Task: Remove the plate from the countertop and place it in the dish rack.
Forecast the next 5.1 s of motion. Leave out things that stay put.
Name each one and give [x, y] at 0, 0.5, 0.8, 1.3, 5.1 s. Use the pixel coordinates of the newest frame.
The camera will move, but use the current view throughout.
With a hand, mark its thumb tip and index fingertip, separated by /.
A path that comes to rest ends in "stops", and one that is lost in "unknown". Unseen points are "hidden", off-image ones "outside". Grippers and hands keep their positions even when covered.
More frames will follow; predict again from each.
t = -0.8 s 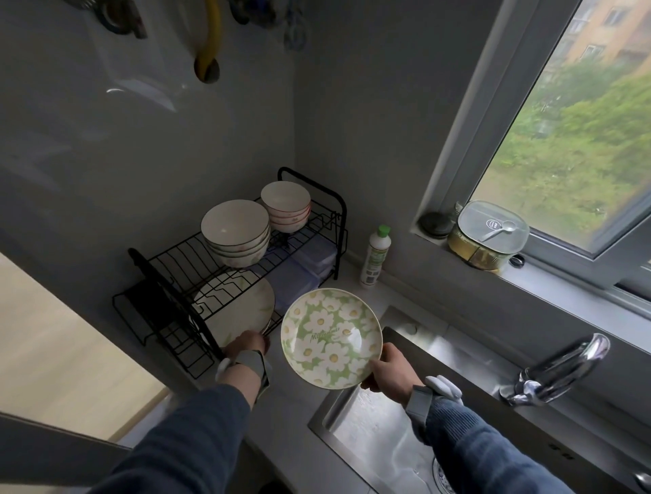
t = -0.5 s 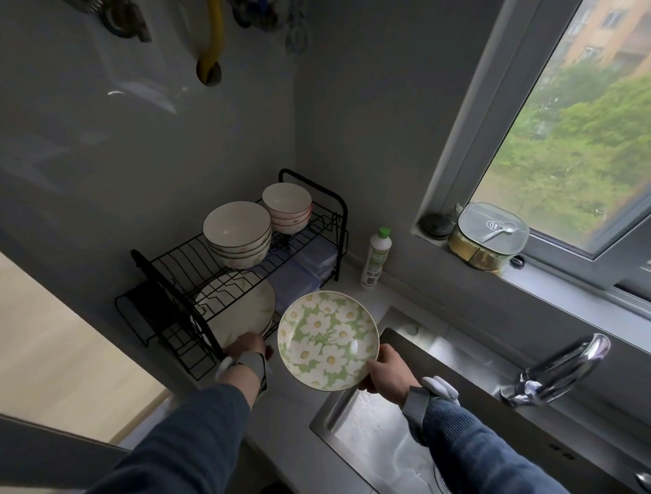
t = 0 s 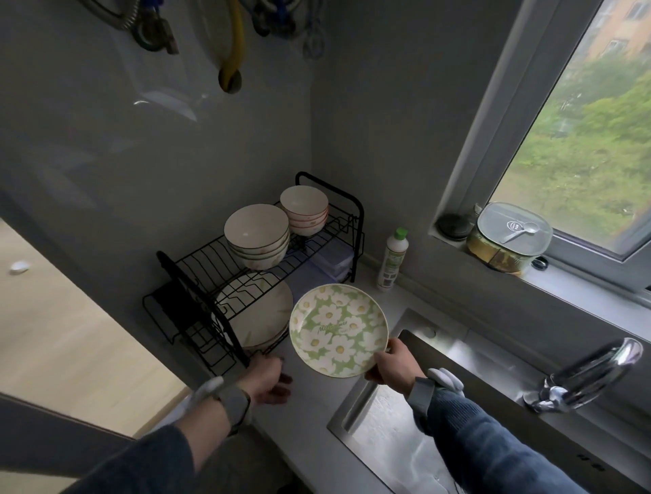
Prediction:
green floral plate: [339, 330] [274, 309] [260, 309] [253, 312] [242, 307]
clear plastic container with blue lid: [333, 259] [333, 259] [333, 259] [333, 259] [319, 255]
left hand: [281, 358]/[282, 365] [225, 312]/[225, 312] [229, 278]/[224, 273] [225, 284]/[220, 290] [229, 272]/[225, 276]
right hand: [377, 356]/[373, 351] [311, 318]/[308, 324] [297, 319]/[295, 321] [285, 324]/[295, 318] [332, 244]/[328, 245]

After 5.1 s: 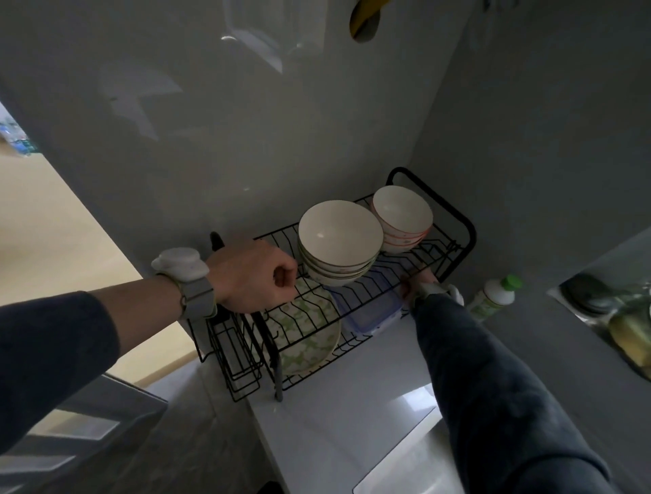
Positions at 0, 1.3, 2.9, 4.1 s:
clear plastic container with blue lid: [395, 277] [406, 287] [398, 277] [414, 290]
right hand: [413, 266]/[408, 267] [421, 288]/[420, 297] [415, 268]/[407, 269] [436, 288]/[425, 305]

